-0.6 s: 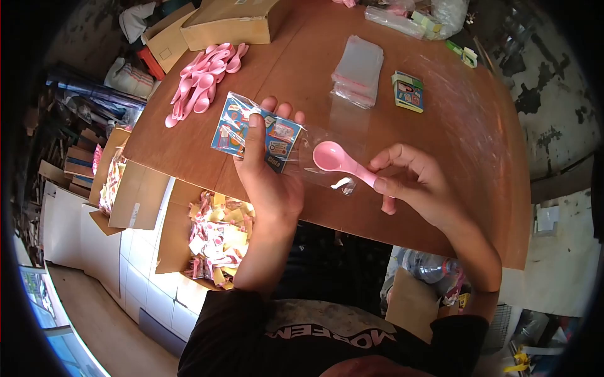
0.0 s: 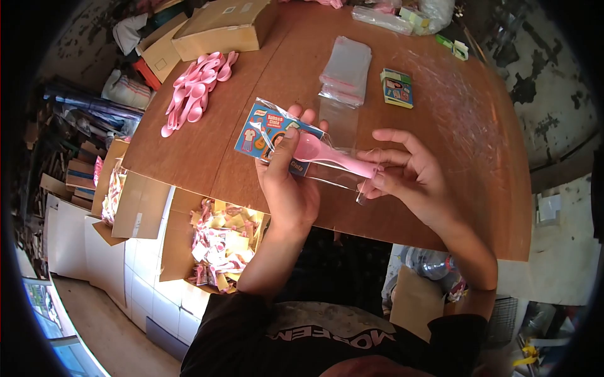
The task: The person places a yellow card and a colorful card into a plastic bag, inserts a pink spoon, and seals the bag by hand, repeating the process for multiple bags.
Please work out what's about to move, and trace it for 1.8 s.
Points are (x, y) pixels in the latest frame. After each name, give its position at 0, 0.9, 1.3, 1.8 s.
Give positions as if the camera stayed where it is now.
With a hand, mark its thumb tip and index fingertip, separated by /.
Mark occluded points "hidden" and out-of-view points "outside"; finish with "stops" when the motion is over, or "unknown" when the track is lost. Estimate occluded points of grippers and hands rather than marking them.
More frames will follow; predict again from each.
pink plastic spoon: (328, 155) (398, 93) hidden hidden
clear plastic bag with colorful and yellow cards: (297, 150) (391, 103) (365, 173) (366, 188)
left hand: (288, 130)/(286, 110) (335, 147)/(298, 94) (362, 153)/(365, 128) (372, 156)/(379, 146)
right hand: (377, 173)/(371, 139) (418, 96)/(422, 98) (391, 124)/(399, 136) (401, 150)/(400, 138)

